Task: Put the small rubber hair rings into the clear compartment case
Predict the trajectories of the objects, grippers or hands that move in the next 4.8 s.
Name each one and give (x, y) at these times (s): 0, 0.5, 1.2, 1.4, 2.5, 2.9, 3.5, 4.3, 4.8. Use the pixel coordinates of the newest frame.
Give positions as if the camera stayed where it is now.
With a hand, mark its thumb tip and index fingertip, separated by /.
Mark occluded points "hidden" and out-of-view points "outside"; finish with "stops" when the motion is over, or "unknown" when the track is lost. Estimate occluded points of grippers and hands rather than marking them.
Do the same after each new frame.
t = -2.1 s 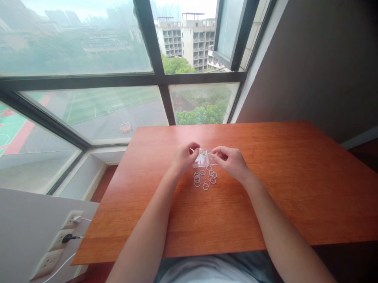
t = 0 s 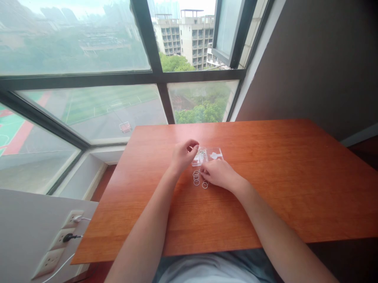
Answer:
small white rubber hair ring: (201, 171) (201, 166) (207, 156) (207, 156) hidden hidden hidden hidden hidden
small white rubber hair ring: (213, 174) (213, 174) (213, 174) (213, 174) (213, 174) (213, 173) (212, 156) (211, 154) hidden
left hand: (198, 147)/(200, 147) (198, 147)/(200, 147) (199, 148)/(201, 148) (200, 151)/(201, 151) (199, 148)/(200, 148) (195, 147)/(196, 147) (196, 148)/(198, 148) (210, 155)/(211, 155) (197, 146)/(198, 146)
right hand: (204, 172)/(205, 175) (205, 168)/(204, 170) (211, 158)/(209, 157) (212, 158)/(209, 156) (217, 168)/(214, 170) (216, 172)/(214, 173) (215, 156)/(214, 157) stops

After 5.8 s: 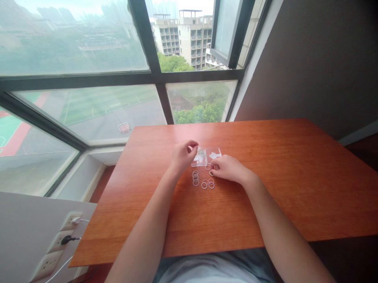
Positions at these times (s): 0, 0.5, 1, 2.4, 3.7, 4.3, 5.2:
small white rubber hair ring: (211, 172) (210, 171) (209, 161) (218, 160) (217, 161) (209, 155) hidden
left hand: (197, 148)/(199, 147) (197, 148)/(199, 147) (197, 150)/(200, 149) (205, 154)/(206, 155) (202, 152)/(203, 153) (207, 156)/(209, 157) (199, 148)/(200, 147)
right hand: (214, 171)/(212, 172) (213, 171)/(212, 171) (211, 162)/(211, 163) (220, 153)/(218, 154) (220, 162)/(219, 164) (213, 155)/(212, 154) (212, 156)/(209, 155)

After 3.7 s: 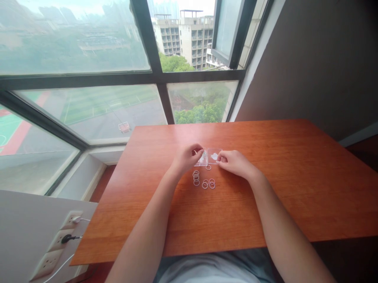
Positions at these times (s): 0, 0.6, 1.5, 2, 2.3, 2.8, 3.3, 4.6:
small white rubber hair ring: (218, 161) (210, 155) hidden hidden hidden hidden hidden hidden
small white rubber hair ring: (196, 175) (196, 175) (196, 175) (196, 175) (197, 175) (202, 160) (207, 153) hidden
left hand: (203, 152)/(204, 153) (208, 156)/(210, 157) (200, 148)/(201, 147) (196, 146)/(197, 146) (196, 146)/(198, 147) (197, 148)/(199, 148) (207, 153)/(208, 155) (192, 148)/(194, 149)
right hand: (221, 162)/(220, 164) (213, 155)/(213, 155) (213, 156)/(210, 155) (205, 173)/(201, 174) (201, 177)/(198, 179) (204, 162)/(203, 162) (210, 154)/(210, 154) (211, 167)/(210, 169)

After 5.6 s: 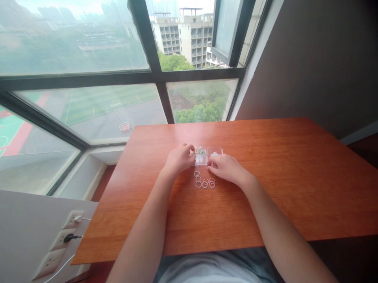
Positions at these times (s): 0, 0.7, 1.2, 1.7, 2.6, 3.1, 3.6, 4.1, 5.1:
right hand: (210, 167)/(210, 168) (210, 167)/(209, 168) (210, 166)/(209, 168) (211, 166)/(208, 167) (210, 167)/(208, 167) (211, 166)/(209, 168) (211, 166)/(209, 167) (208, 163)/(206, 161) (223, 157)/(224, 156)

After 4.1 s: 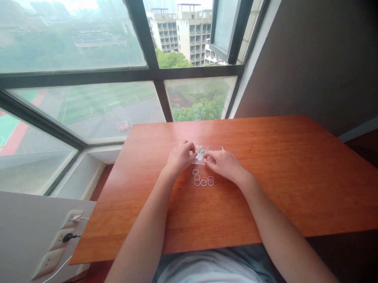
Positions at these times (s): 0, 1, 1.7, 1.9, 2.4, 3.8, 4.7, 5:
small white rubber hair ring: hidden (210, 166) (210, 166) (210, 166) (209, 154) hidden hidden hidden
left hand: (194, 154)/(194, 154) (192, 153)/(193, 146) (191, 150)/(191, 144) (188, 148)/(189, 144) (191, 148)/(192, 145) (193, 150)/(195, 150) stops
right hand: (207, 161)/(205, 159) (222, 155)/(223, 154) (213, 164)/(210, 166) (213, 167)/(211, 169) (210, 155)/(210, 156) (211, 155)/(210, 156) (203, 172)/(197, 172) (201, 172)/(201, 175)

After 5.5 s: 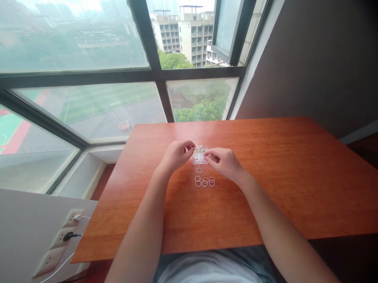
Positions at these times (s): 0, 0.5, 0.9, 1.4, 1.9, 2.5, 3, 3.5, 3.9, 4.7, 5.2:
small white rubber hair ring: (199, 171) (199, 171) (199, 171) (199, 171) (200, 170) (205, 159) (206, 154) (207, 152) hidden hidden hidden
left hand: (193, 150)/(196, 151) (203, 155)/(207, 156) (191, 149)/(193, 150) (192, 150)/(194, 150) (192, 149)/(194, 150) (193, 149)/(194, 150) (198, 153)/(202, 152) (202, 155)/(206, 156) (192, 150)/(194, 151) stops
right hand: (207, 158)/(205, 158) (210, 155)/(206, 153) (211, 155)/(208, 152) (210, 157)/(206, 154) (204, 172)/(203, 174) (207, 161)/(206, 162) (209, 158)/(207, 158) (210, 156)/(209, 155) (211, 155)/(209, 155) (202, 176)/(198, 176) (201, 174)/(200, 174)

